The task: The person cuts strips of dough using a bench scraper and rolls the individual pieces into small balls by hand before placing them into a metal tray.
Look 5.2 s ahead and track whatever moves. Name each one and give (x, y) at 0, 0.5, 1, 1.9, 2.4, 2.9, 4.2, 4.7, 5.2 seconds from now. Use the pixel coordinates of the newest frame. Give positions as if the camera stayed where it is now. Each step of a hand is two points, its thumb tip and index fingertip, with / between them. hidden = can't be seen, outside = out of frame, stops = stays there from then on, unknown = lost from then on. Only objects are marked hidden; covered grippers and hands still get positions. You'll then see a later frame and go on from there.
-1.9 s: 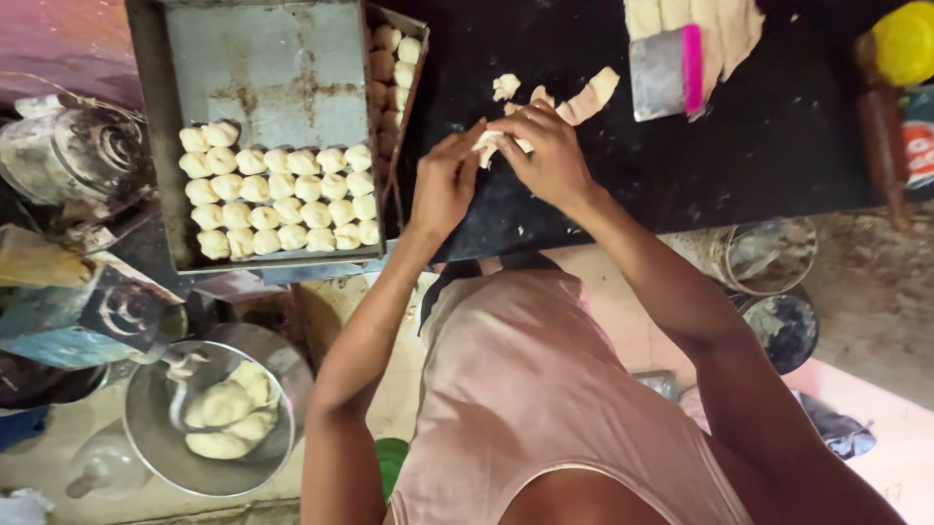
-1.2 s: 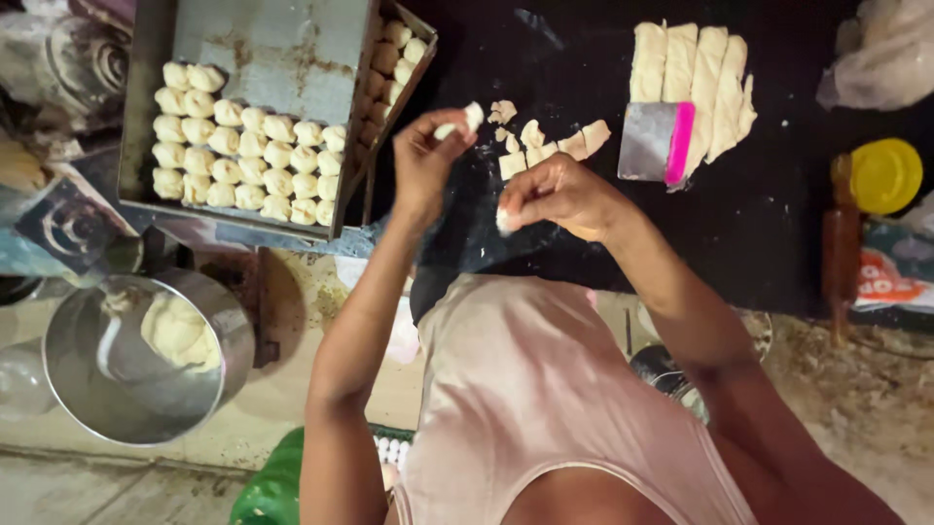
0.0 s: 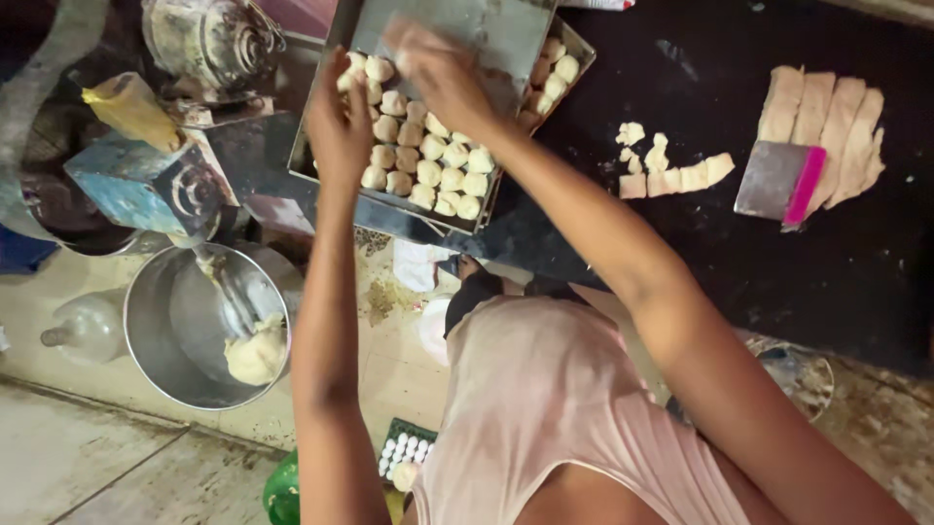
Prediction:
small dough piece: (400, 44) (383, 54) (368, 64) stops
small dough piece: (632, 187) (660, 192) (539, 161) (584, 156) (573, 169) (464, 148) (376, 79) stops
small dough piece: (663, 182) (663, 182) (663, 182) (663, 182) (663, 182) (663, 182) (643, 168) (599, 144) (607, 165)
left hand: (371, 76)/(344, 43) (462, 82)/(456, 29) (538, 158)/(542, 140) (592, 171)/(603, 152) (570, 173)/(567, 163) (439, 152)/(454, 147) (622, 177)/(638, 157) (611, 165)/(616, 145) (589, 170)/(598, 145)
right hand: (417, 60)/(402, 39) (640, 202)/(638, 185) (609, 160)/(602, 144) (608, 165)/(605, 142) (587, 186)/(585, 156) (472, 155)/(462, 125) (633, 211)/(642, 177) (638, 242)/(644, 221) (615, 188)/(612, 178)

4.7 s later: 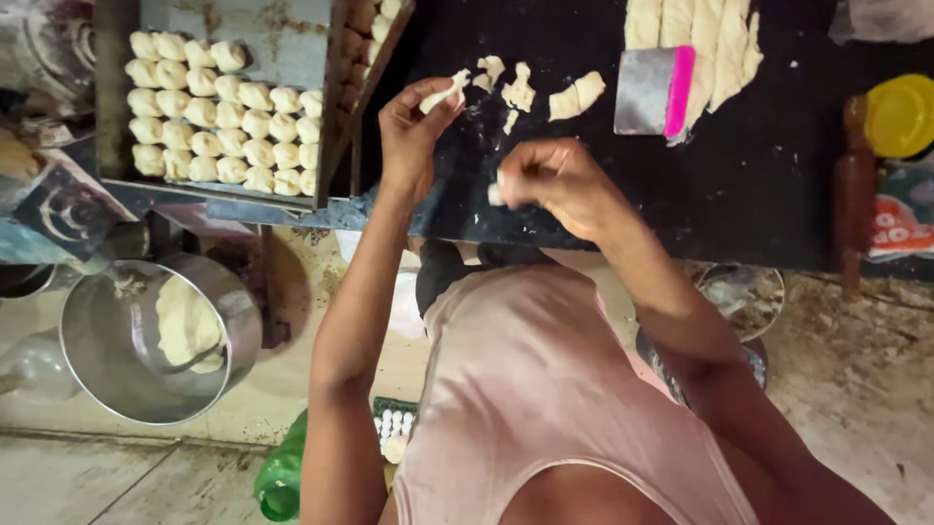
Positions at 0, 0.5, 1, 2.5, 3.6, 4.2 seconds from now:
small dough piece: (444, 93) (441, 113) (245, 131) (236, 91) stops
small dough piece: (563, 104) (563, 104) (563, 104) (434, 124) (467, 138) (425, 125)
left hand: (467, 112)/(464, 90) (433, 124)/(439, 94) (217, 148)/(187, 92) (431, 136)/(427, 116) (462, 153)/(457, 140) (422, 147)/(417, 114)
right hand: (504, 188)/(506, 164) (454, 137)/(440, 128) (280, 130)/(246, 110) (487, 145)/(472, 128) (480, 164)/(481, 147) (443, 165)/(430, 155)

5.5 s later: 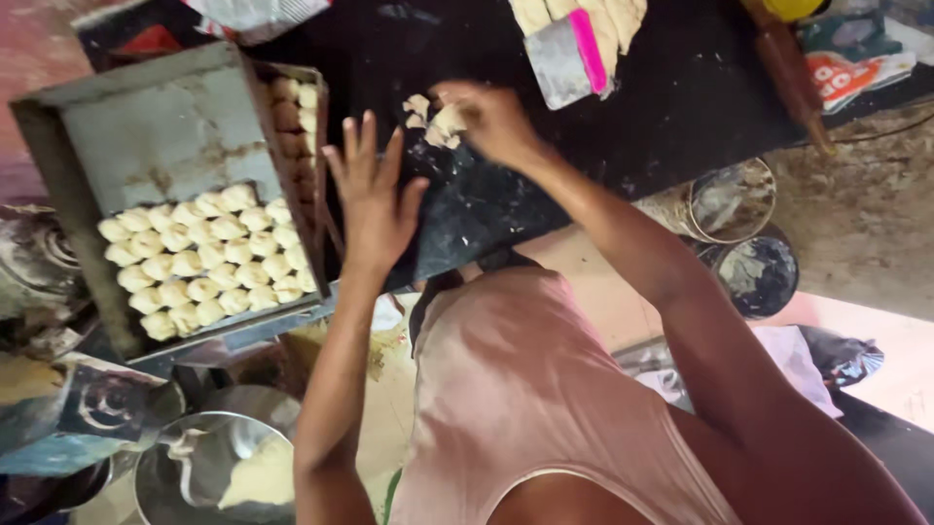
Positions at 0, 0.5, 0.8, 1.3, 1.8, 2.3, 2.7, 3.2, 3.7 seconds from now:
small dough piece: (450, 117) (413, 136) (415, 159) (411, 174) (348, 181) (323, 190) (323, 186) (322, 218) hidden
left hand: (406, 177)/(389, 144) (410, 146)/(399, 140) (408, 156)/(405, 136) (408, 174)/(415, 152) (365, 207)/(344, 182) (314, 196)/(308, 180) (319, 200)/(311, 173) (313, 240)/(318, 204) (148, 205)/(106, 174)
right hand: (471, 115)/(452, 93) (447, 162)/(430, 152) (425, 179)/(414, 155) (425, 170)/(412, 157) (404, 215)/(387, 186) (332, 230)/(330, 209) (376, 214)/(359, 172) (303, 237)/(281, 208) (232, 204)/(183, 190)

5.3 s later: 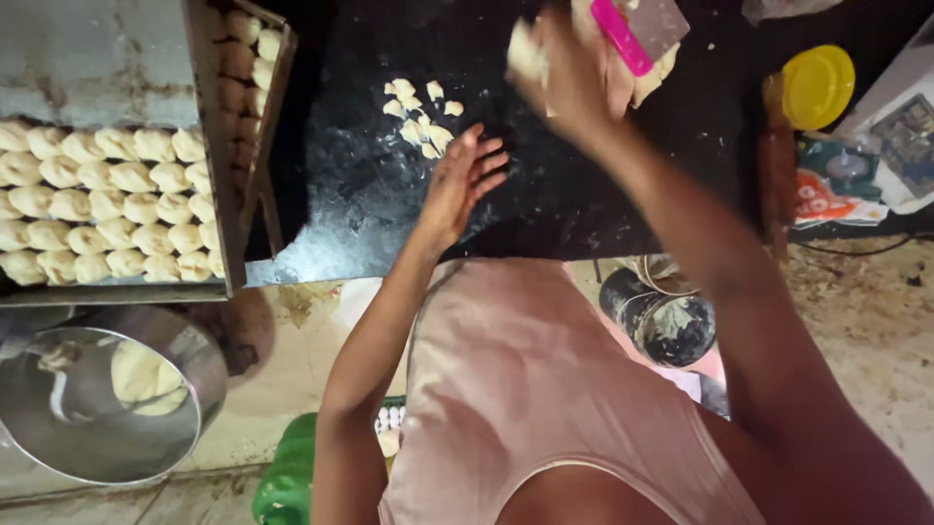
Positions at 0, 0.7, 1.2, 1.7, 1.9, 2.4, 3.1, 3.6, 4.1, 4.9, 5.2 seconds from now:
bench scraper with pink handle: (642, 29) (642, 29) (642, 29) (444, 109) (356, 144) (372, 127) (498, 90) (565, 71) (531, 89) stops
long dough strip: (531, 58) (454, 131) (468, 148) (448, 141) (465, 130) (451, 124) (462, 126) stops
small dough piece: hidden hidden hidden hidden hidden (345, 183) (384, 162) (368, 145) (336, 162) (237, 162) (183, 176)
left hand: (472, 140)/(482, 130) (388, 174)/(383, 155) (368, 183)/(363, 166) (375, 204)/(353, 173) (356, 193)/(348, 173) (348, 199)/(342, 175) (370, 194)/(366, 181) (377, 171)/(372, 143) (332, 163)/(341, 135) (238, 176)/(226, 135) (187, 188)/(177, 144)
right hand: (519, 78)/(546, 36) (483, 170)/(443, 132) (471, 176)/(440, 142) unknown

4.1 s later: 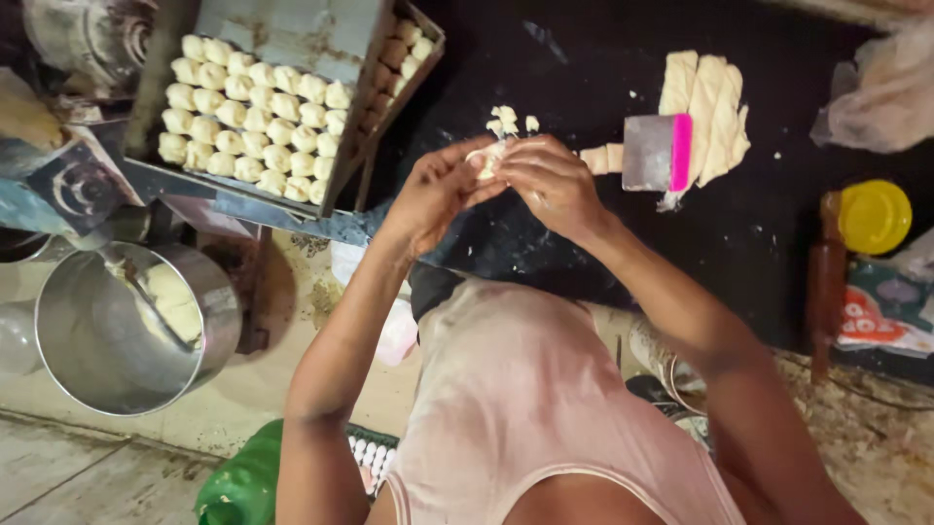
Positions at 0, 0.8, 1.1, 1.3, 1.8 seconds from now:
small dough piece: (486, 159) (398, 135) (356, 130) (337, 155) (208, 16)
left hand: (477, 160)/(493, 141) (396, 145)/(398, 112) (357, 140)/(363, 105) (335, 159)/(352, 125) (71, 100)/(23, 56)
right hand: (498, 168)/(497, 154) (433, 205)/(427, 190) (424, 167)/(416, 141) (341, 154)/(322, 133) (230, 54)/(231, 43)

